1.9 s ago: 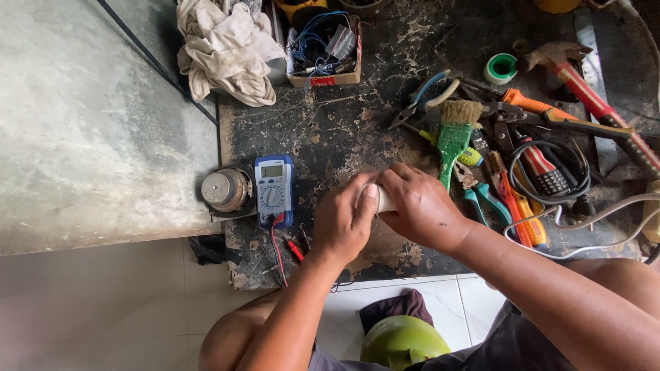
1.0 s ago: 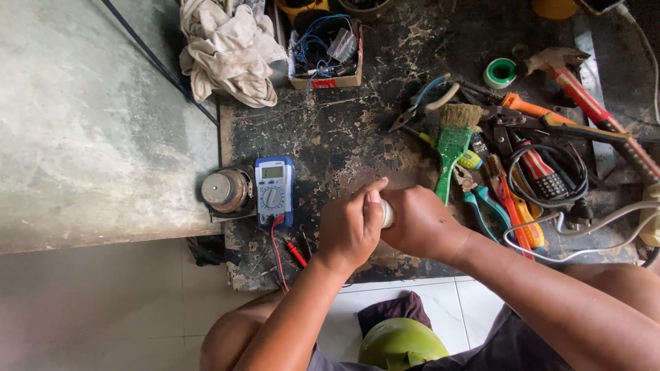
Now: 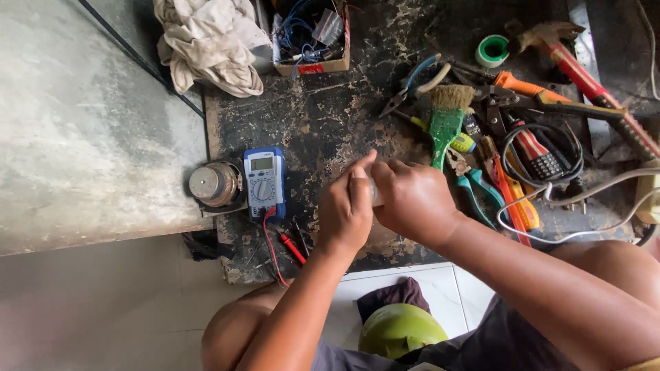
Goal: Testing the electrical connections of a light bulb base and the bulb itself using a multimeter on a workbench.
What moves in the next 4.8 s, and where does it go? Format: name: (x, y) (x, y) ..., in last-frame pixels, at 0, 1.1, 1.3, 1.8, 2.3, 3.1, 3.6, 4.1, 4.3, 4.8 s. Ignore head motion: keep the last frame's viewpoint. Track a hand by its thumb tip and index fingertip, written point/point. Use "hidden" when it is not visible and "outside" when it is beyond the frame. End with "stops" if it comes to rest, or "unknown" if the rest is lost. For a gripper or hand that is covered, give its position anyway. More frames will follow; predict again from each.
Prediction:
white LED light bulb: (373, 191) (354, 168) (356, 166) (352, 168) (351, 169) (358, 171) (360, 174) (366, 171) stops
left hand: (356, 170)/(374, 152) (324, 157)/(345, 152) (332, 161)/(344, 149) (339, 170)/(341, 152) (338, 171)/(336, 142) (366, 187)/(346, 143) (369, 189)/(349, 145) (376, 190)/(362, 145) (378, 193)/(364, 149) (374, 188)/(370, 177)
right hand: (383, 199)/(382, 185) (378, 190)/(380, 170) (377, 192)/(382, 176) (367, 198)/(382, 196) (365, 201)/(379, 191) (361, 217)/(357, 139) (359, 217)/(359, 142) (361, 210)/(366, 142) (365, 207)/(368, 141) (362, 207)/(366, 137)

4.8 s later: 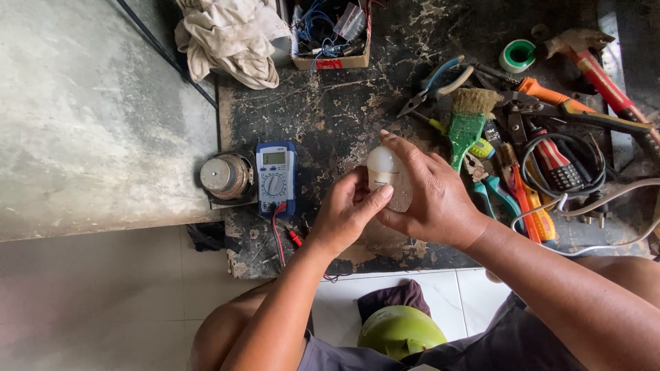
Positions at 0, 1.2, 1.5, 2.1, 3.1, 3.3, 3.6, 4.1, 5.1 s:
white LED light bulb: (383, 170) (381, 178) (379, 179) (378, 177) (376, 182) (377, 181) (379, 177) (378, 177) (372, 172)
left hand: (390, 190)/(385, 177) (384, 176)/(384, 170) (378, 177)/(382, 171) (374, 177)/(377, 175) (374, 182)/(377, 179) (375, 179)/(372, 180) (375, 176)/(370, 177) (366, 172)/(371, 177) (373, 192)/(365, 168)
right hand: (377, 208)/(386, 137) (375, 214)/(380, 138) (372, 215)/(379, 138) (367, 217)/(378, 139) (362, 222)/(374, 145) (363, 221)/(376, 144) (363, 218)/(380, 142) (363, 220)/(378, 139) (364, 217)/(379, 136)

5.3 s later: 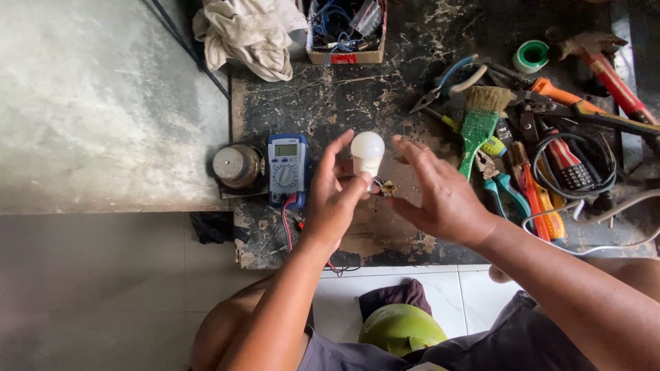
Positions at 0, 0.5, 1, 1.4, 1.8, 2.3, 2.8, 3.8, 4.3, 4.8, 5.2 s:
white LED light bulb: (367, 157) (348, 153) (349, 146) (356, 140) (356, 140) (353, 141) (350, 157) (346, 166) (348, 166) (349, 167) (344, 169)
left hand: (369, 177)/(353, 138) (342, 168)/(340, 150) (351, 161)/(339, 149) (358, 153)/(347, 147) (355, 154)/(345, 146) (350, 159)/(340, 148) (340, 168)/(330, 156) (345, 167)/(336, 154) (343, 164)/(337, 150) (341, 162)/(339, 150) (335, 164)/(334, 152)
right hand: (391, 200)/(395, 139) (470, 177)/(447, 157) (482, 171)/(459, 160) stops

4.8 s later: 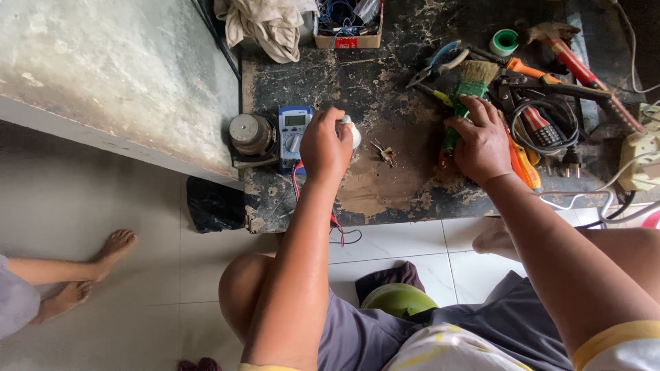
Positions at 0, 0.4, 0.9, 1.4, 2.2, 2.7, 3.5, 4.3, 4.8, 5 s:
white LED light bulb: (352, 131) (347, 132) (346, 132) (345, 137) (344, 145) (343, 143) (343, 147) (342, 142) stops
left hand: (344, 127)/(342, 116) (339, 127)/(338, 116) (341, 128)/(336, 119) (340, 131)/(333, 122) (340, 130)/(333, 124) stops

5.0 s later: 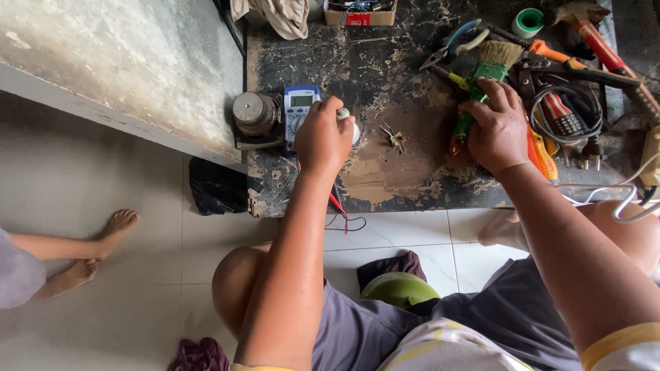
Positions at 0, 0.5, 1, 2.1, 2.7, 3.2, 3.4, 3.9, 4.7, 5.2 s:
white LED light bulb: (352, 125) (350, 123) (351, 121) (347, 125) (351, 125) (356, 132) (358, 135) (356, 129) (360, 138) (358, 128)
left hand: (349, 119)/(341, 109) (343, 121)/(337, 109) (341, 122)/(337, 113) (342, 124)/(332, 121) (342, 132)/(336, 127) (342, 141)/(340, 138) (339, 147)/(340, 140) (342, 140)/(341, 140) (345, 153)/(343, 143) (352, 143)/(345, 129)

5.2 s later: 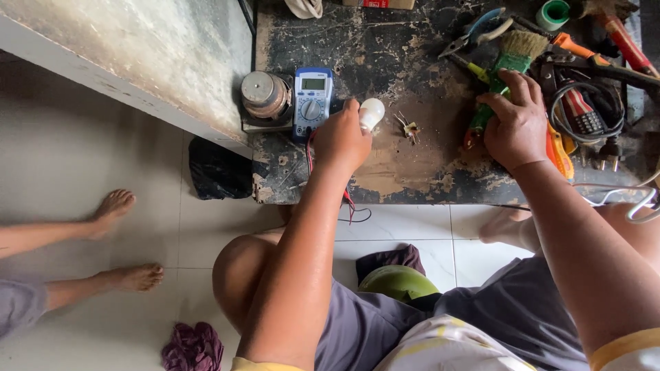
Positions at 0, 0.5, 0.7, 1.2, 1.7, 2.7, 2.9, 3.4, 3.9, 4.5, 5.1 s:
left hand: (363, 131)/(357, 116) (365, 135)/(358, 121) (365, 135)/(359, 120) (365, 135)/(359, 119) (365, 132)/(354, 104) (369, 129)/(359, 106) (371, 131)/(358, 107) (370, 132)/(358, 108) (371, 132)/(360, 111) (374, 134)/(362, 115) (379, 138)/(367, 114)

